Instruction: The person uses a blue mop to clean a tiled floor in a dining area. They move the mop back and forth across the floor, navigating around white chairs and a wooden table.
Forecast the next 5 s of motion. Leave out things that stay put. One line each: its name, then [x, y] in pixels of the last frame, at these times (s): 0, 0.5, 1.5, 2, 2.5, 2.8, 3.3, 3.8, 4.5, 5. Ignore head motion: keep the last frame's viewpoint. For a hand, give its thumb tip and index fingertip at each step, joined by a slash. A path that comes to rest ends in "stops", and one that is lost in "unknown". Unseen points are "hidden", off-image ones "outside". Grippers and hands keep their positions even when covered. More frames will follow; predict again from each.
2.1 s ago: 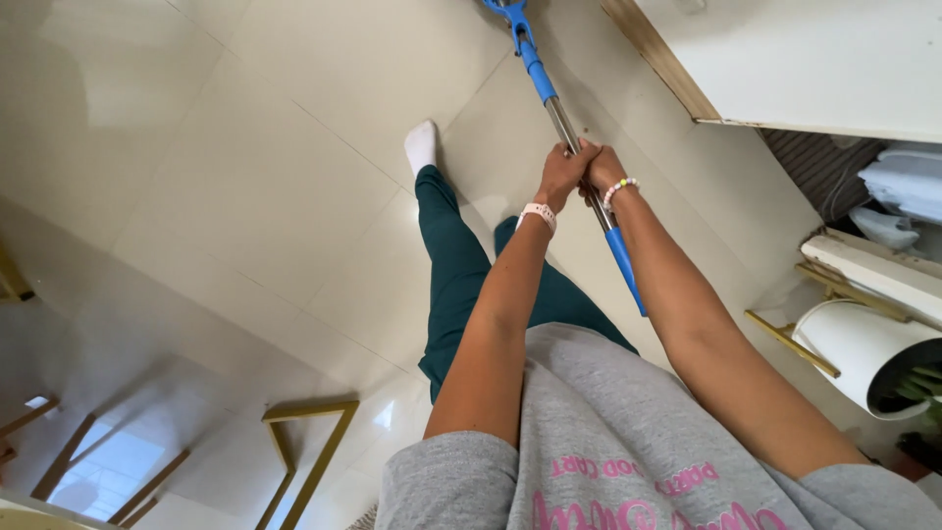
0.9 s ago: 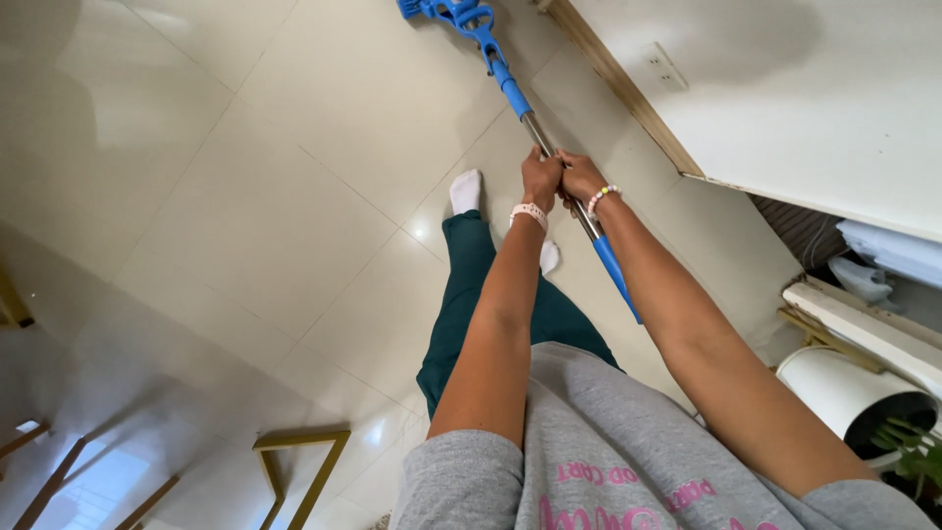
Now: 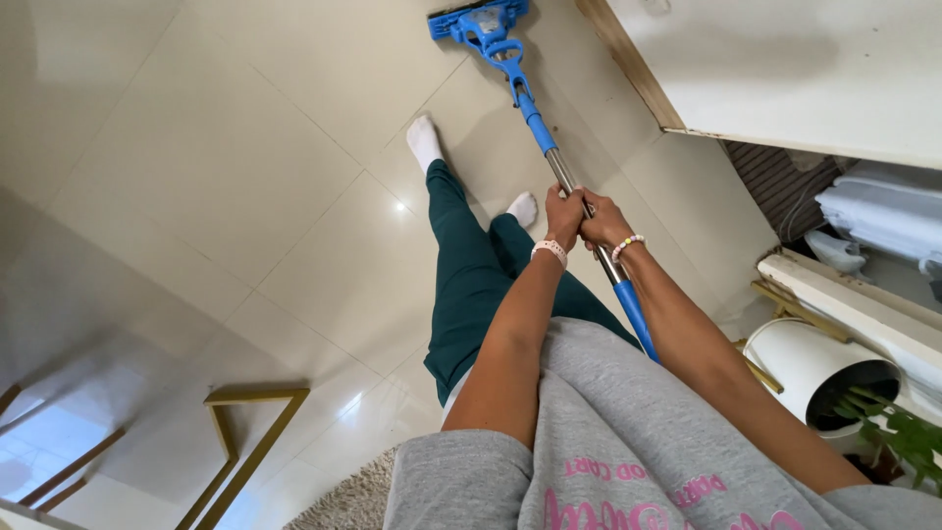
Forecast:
blue sponge mop with metal handle: [552, 153] outside [367, 262] [280, 187] outside outside [78, 61] [29, 161] outside outside
left hand: [579, 187]/[563, 184] [456, 40]/[441, 46] [393, 291]/[391, 281] [318, 225]/[321, 219] outside outside outside/[23, 22] outside/[4, 101] outside outside
right hand: [582, 227]/[566, 203] [451, 69]/[440, 46] [389, 328]/[395, 294] [306, 270]/[316, 238] [125, 15]/outside outside [91, 114]/[119, 104] [16, 177]/[32, 175] outside outside

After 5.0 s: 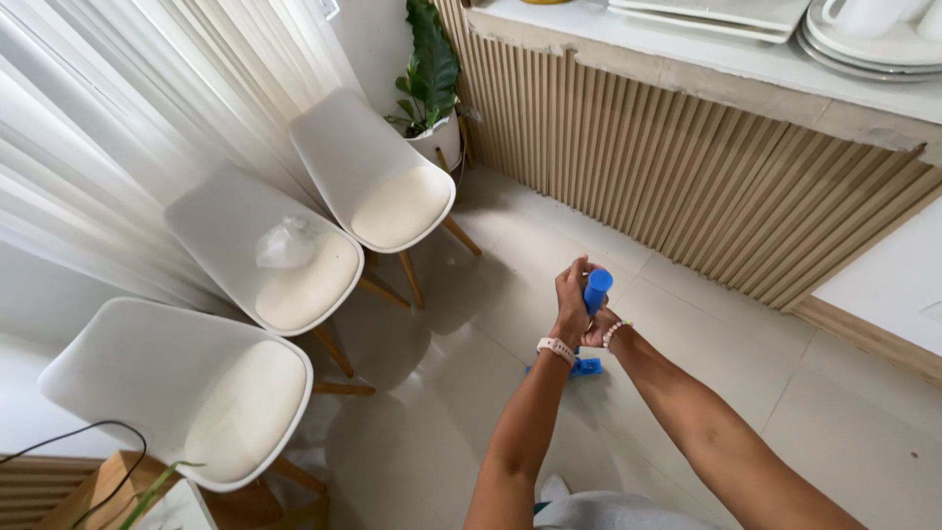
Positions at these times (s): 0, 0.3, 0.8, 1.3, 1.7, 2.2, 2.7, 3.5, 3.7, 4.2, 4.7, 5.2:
blue sponge mop with metal handle: [586, 324] [550, 323] [546, 340] [550, 357] [569, 381] [617, 453] [646, 518] [544, 324] [544, 332] [596, 441] [594, 459] [495, 328]
left hand: [586, 256]/[599, 272] [563, 263]/[575, 278] [588, 323]/[568, 325] [575, 344]/[567, 355] [591, 381]/[585, 389] [640, 481]/[634, 487] outside [563, 340]/[553, 346] [567, 358]/[561, 362] [632, 478]/[622, 481] [628, 482]/[621, 491] [515, 324]/[508, 334]
right hand: [578, 316]/[577, 324] [560, 316]/[560, 323] [596, 353]/[597, 358] [561, 365]/[562, 368] [589, 398]/[592, 403] [648, 501]/[648, 503] outside [567, 349]/[567, 362] [562, 353]/[562, 365] [623, 480]/[623, 491] [625, 499]/[627, 515] [521, 359]/[523, 371]

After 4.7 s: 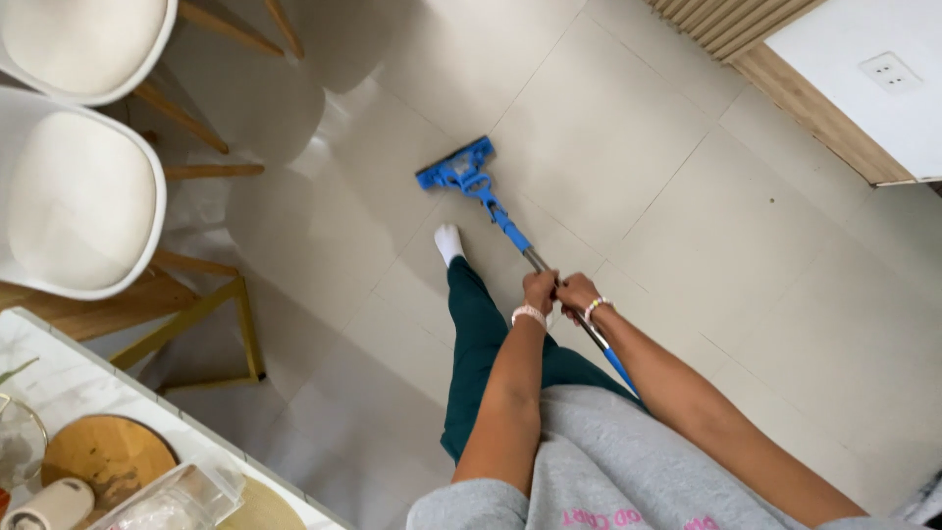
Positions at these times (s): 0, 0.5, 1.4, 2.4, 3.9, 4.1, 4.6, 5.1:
blue sponge mop with metal handle: [528, 252] [413, 101] [521, 258] [493, 42] [580, 164] [568, 84] [566, 37] [622, 154]
left hand: [559, 270]/[550, 275] [442, 99]/[431, 112] [543, 281]/[524, 272] [511, 64]/[499, 86] [611, 201]/[596, 210] [598, 138]/[584, 150] [594, 96]/[577, 111] [658, 183]/[631, 188]
right hand: [557, 291]/[557, 303] [449, 144]/[452, 159] [544, 302]/[548, 312] [513, 76]/[516, 95] [605, 196]/[604, 216] [598, 101]/[594, 124] [598, 53]/[590, 82] [658, 188]/[653, 208]

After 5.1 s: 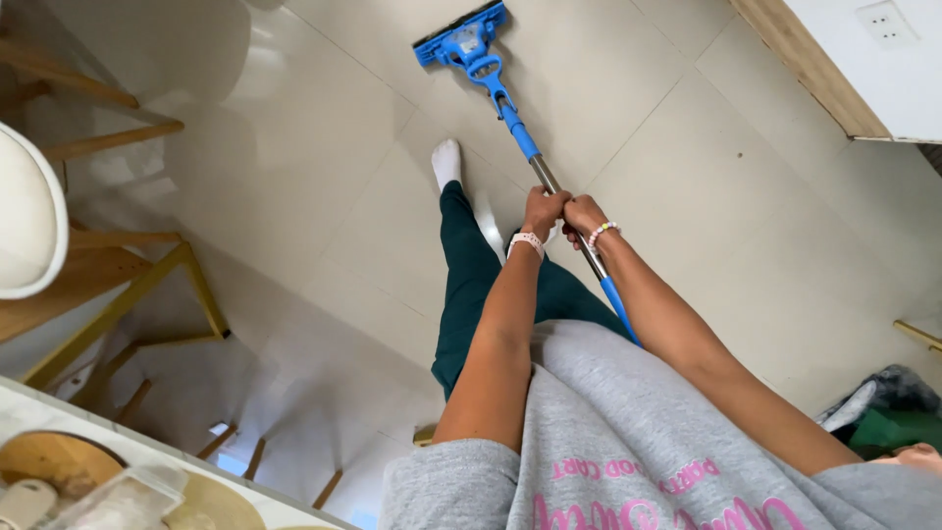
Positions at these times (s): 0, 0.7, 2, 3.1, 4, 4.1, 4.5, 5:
blue sponge mop with metal handle: [534, 158] [557, 48] [531, 155] outside outside outside outside outside
left hand: [569, 193]/[547, 190] [609, 75]/[584, 85] [572, 174]/[564, 185] outside outside outside outside outside
right hand: [566, 202]/[560, 222] [596, 92]/[590, 116] [563, 197]/[569, 194] outside outside outside outside outside

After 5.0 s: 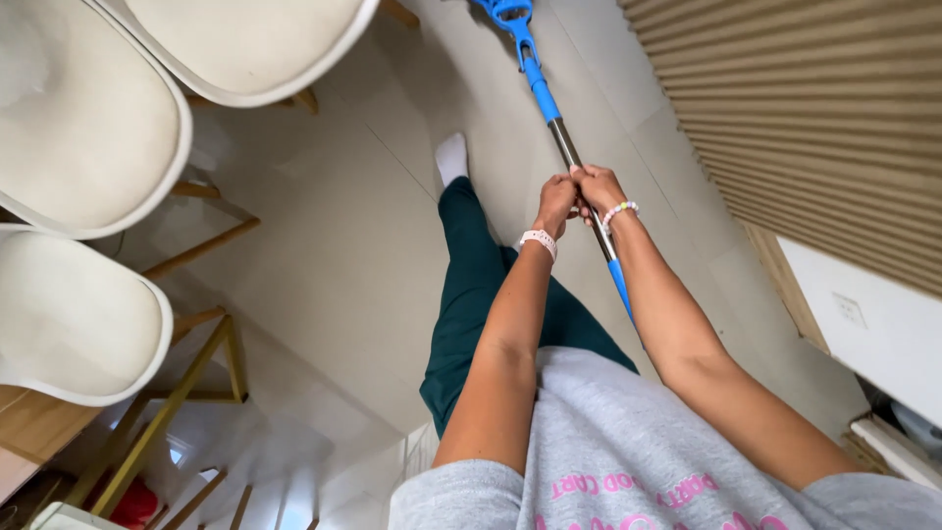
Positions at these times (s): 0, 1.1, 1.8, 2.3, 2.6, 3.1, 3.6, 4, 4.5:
blue sponge mop with metal handle: [555, 122] outside [549, 39] [569, 186] [511, 62] outside [500, 203] [476, 313] [362, 221]
left hand: [575, 182]/[581, 181] outside [597, 77]/[597, 79] [617, 214]/[614, 206] [558, 105]/[558, 109] [518, 57]/[519, 67] [520, 252]/[518, 249] [497, 329]/[498, 325] [391, 257]/[388, 246]
right hand: [576, 167]/[571, 173] outside [583, 90]/[577, 94] [603, 234]/[597, 234] [545, 111]/[538, 115] [500, 47]/[494, 46] [520, 252]/[512, 241] [481, 375]/[488, 360] [384, 271]/[388, 260]

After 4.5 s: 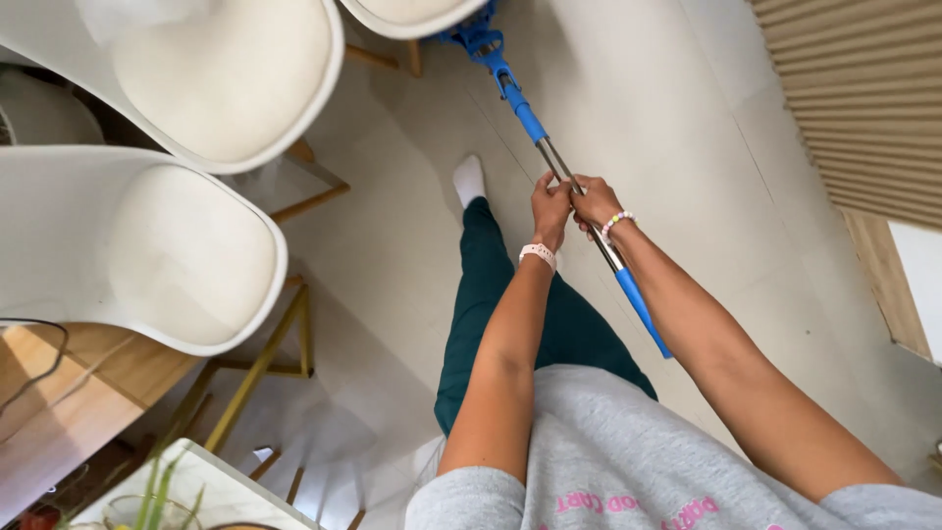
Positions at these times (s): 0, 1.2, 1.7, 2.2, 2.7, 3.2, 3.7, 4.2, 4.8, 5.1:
blue sponge mop with metal handle: [542, 141] [557, 304] [520, 323] [431, 257] [481, 341] [522, 429] [457, 355] [426, 327] [531, 438] [573, 479]
left hand: [573, 178]/[556, 175] [572, 325]/[566, 320] [549, 340]/[534, 329] [458, 281]/[443, 264] [507, 360]/[488, 336] [548, 446]/[536, 430] [492, 374]/[472, 351] [464, 343]/[450, 319] [559, 451]/[540, 427] [591, 498]/[573, 470]
right hand: [563, 194]/[561, 187] [571, 356]/[572, 350] [535, 382]/[546, 366] [442, 310]/[458, 298] [491, 394]/[498, 380] [535, 492]/[543, 474] [478, 401]/[489, 389] [443, 375]/[456, 362] [549, 495]/[554, 485] outside/[593, 522]

